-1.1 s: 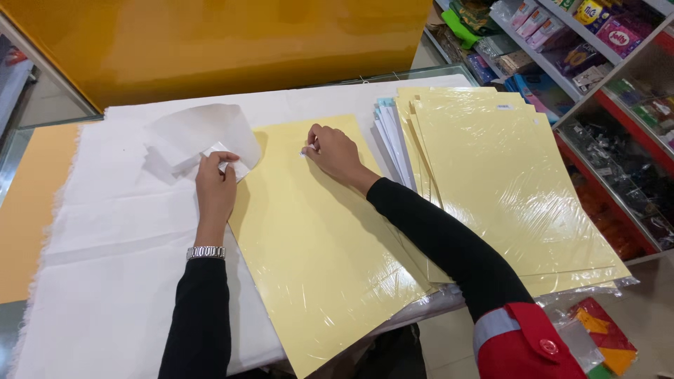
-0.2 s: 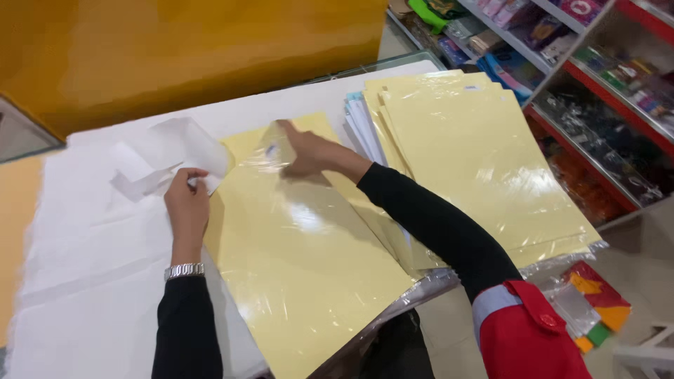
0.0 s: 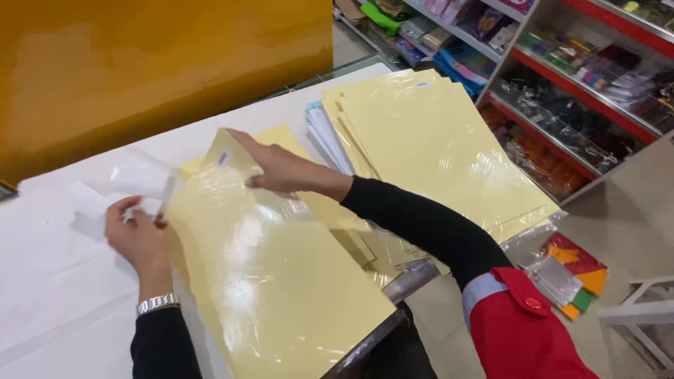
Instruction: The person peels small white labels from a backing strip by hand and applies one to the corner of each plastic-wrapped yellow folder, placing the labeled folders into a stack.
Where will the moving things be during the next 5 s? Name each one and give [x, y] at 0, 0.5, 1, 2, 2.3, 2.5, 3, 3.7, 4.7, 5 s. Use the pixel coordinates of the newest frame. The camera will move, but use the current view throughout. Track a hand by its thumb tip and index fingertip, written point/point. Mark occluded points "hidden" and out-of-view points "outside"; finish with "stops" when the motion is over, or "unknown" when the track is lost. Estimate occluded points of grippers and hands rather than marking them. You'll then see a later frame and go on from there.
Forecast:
white label backing strip: [128, 189] [116, 195] [152, 195] [174, 193] [184, 190] stops
plastic-wrapped yellow folder: [274, 258] [426, 161] [436, 164] stops
plastic-wrapped yellow folder: [305, 205] [305, 205] [305, 205] [305, 205] [305, 205] [305, 205] [305, 205] [305, 205] [281, 230] [258, 246]
small white barcode label: [222, 159] [418, 63] [418, 92] stops
small white barcode label: hidden hidden hidden [224, 200] [227, 219] [217, 199] [270, 132] [272, 139] [263, 134] [267, 142]
left hand: [136, 214]/[140, 201] [127, 216]/[118, 205] [212, 193]/[164, 166] [190, 189]/[228, 193] [215, 197]/[225, 206] [193, 197]/[204, 205] [195, 200]/[202, 214] [194, 200]/[204, 211] [192, 199]/[203, 205] [183, 199]/[195, 203]
right hand: [247, 184]/[225, 127] [437, 68]/[441, 57] [325, 123]/[316, 101] [222, 191]/[219, 189] [222, 210]/[219, 209] [220, 191]/[218, 186] [277, 129]/[277, 127] [261, 145]/[276, 137] [276, 144]/[283, 119] [283, 186]/[288, 146]

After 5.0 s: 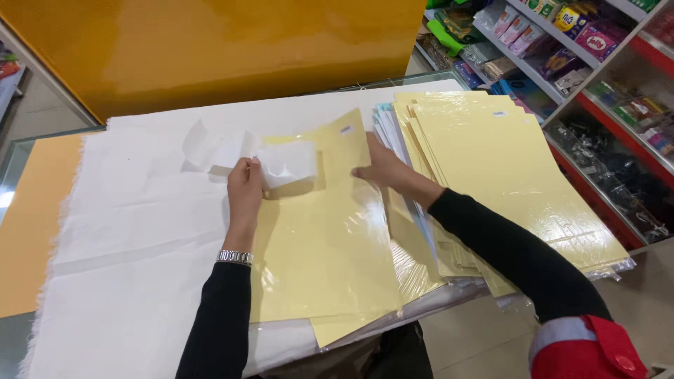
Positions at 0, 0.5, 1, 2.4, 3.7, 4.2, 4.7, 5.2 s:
white label backing strip: [253, 156] [241, 157] [252, 166] [269, 172] stops
plastic-wrapped yellow folder: [319, 223] [493, 169] [500, 177] stops
small white barcode label: [345, 130] [495, 74] [495, 106] stops
small white barcode label: hidden hidden hidden [313, 183] [323, 163] [338, 131] [347, 136] [347, 141]
left hand: [252, 164]/[262, 172] [223, 148]/[230, 149] [282, 163]/[281, 154] [311, 193]/[307, 156] [309, 201]/[319, 169] [309, 201]/[325, 169] [309, 199]/[327, 180] [309, 198]/[326, 182]
right hand: [348, 174]/[359, 138] [521, 102]/[528, 89] [397, 141]/[393, 124] [316, 181]/[315, 178] [360, 108]/[362, 103] [348, 132]/[348, 128] [354, 132]/[353, 131] [356, 139]/[353, 140]

